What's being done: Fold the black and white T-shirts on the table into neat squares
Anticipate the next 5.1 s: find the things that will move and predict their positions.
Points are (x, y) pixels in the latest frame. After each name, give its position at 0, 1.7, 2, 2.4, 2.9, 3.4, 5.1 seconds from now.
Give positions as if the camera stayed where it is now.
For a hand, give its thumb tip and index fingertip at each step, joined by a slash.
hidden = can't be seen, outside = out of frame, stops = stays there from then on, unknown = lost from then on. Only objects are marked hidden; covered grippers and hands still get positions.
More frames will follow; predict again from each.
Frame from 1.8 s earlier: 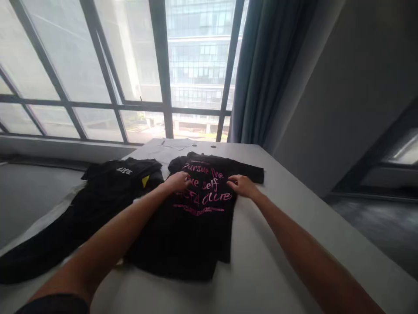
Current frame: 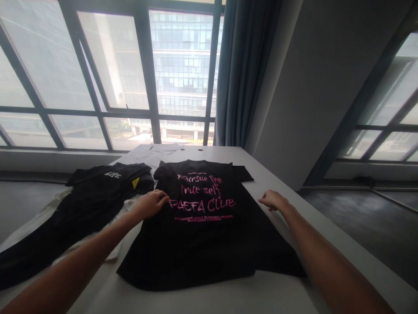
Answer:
left hand: (168, 199)/(168, 200) (149, 144)/(145, 143) unknown

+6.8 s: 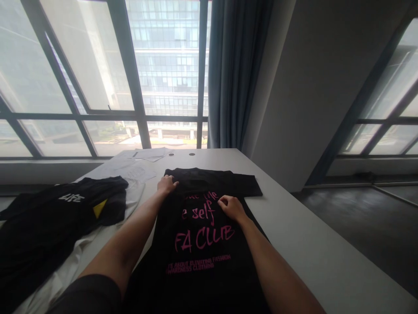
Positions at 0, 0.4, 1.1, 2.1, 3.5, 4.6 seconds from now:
black T-shirt with pink lettering: (201, 234) (203, 235) (197, 240) (199, 235) (201, 264) (204, 268)
left hand: (178, 182)/(175, 179) (171, 181)/(170, 182) (158, 175)/(159, 176) (178, 218)/(175, 204) outside/(128, 295) outside
right hand: (219, 201)/(218, 204) (207, 191)/(211, 191) (191, 174)/(191, 174) (195, 180)/(198, 176) (288, 305)/(288, 280) (235, 307)/(227, 277)

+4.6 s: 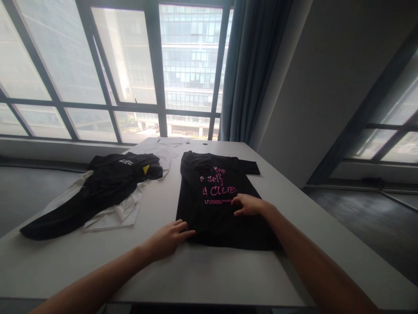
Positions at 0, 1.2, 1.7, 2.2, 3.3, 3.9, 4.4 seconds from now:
black T-shirt with pink lettering: (219, 194) (213, 199) (210, 199) (212, 200) (208, 200) (213, 198) (213, 195)
left hand: (178, 236)/(196, 233) (183, 156)/(185, 151) (179, 150)/(179, 149) (193, 160)/(189, 157) (197, 158)/(195, 155) (191, 169)/(189, 165) (188, 168)/(187, 166)
right hand: (235, 214)/(231, 205) (215, 167)/(213, 166) (208, 172)/(207, 169) (207, 172)/(205, 169) (207, 173)/(207, 169) (250, 170)/(257, 173) unknown

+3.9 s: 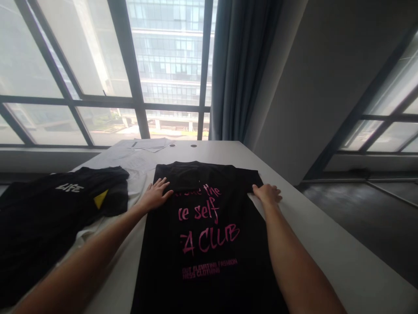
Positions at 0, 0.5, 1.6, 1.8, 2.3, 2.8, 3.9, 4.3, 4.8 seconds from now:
black T-shirt with pink lettering: (206, 232) (205, 230) (189, 228) (190, 228) (188, 229) (191, 214) (193, 209) (191, 223) (185, 241)
left hand: (173, 190)/(170, 182) (167, 191)/(167, 185) (163, 188)/(165, 181) (170, 195)/(171, 188) (168, 195)/(169, 186) (162, 192)/(166, 187) (166, 233)/(172, 225) (171, 302)/(172, 278) (157, 283)/(156, 280)

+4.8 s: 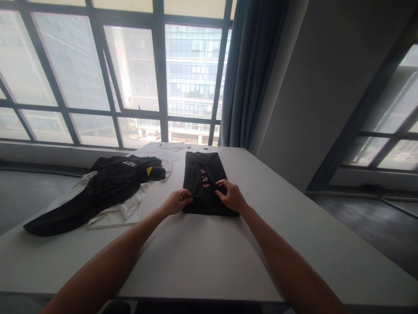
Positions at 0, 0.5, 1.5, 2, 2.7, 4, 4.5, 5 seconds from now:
left hand: (192, 199)/(191, 200) (190, 204)/(192, 204) (182, 207)/(190, 205) (182, 203)/(190, 206) (182, 218)/(188, 206) (185, 170)/(184, 174) (185, 162)/(185, 164) (198, 187)/(193, 180)
right hand: (216, 192)/(215, 185) (203, 205)/(204, 195) (215, 216)/(209, 206) (230, 206)/(226, 205) (234, 214)/(227, 205) (233, 172)/(226, 175) (219, 167)/(216, 169) (207, 184)/(210, 178)

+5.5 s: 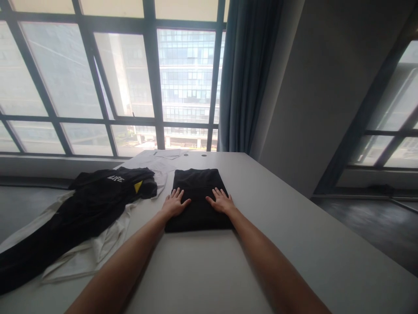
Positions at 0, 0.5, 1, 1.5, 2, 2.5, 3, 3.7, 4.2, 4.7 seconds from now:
black T-shirt with pink lettering: (199, 198) (200, 199) (200, 199) (200, 197) (205, 212) (204, 203) (204, 209) stops
left hand: (190, 199)/(184, 190) (186, 206)/(185, 196) (174, 224)/(177, 219) (174, 224)/(177, 218) (169, 213)/(169, 216) (181, 173)/(177, 179) (187, 183)/(182, 177) (193, 201)/(189, 193) (200, 203)/(197, 195) (194, 210)/(191, 201)
right hand: (205, 196)/(212, 188) (217, 199)/(219, 193) (235, 225)/(225, 212) (231, 208)/(228, 208) (244, 206)/(243, 211) (227, 174)/(227, 176) (216, 180)/(220, 176) (207, 199)/(214, 192) (205, 200)/(210, 192) (208, 205)/(213, 196)

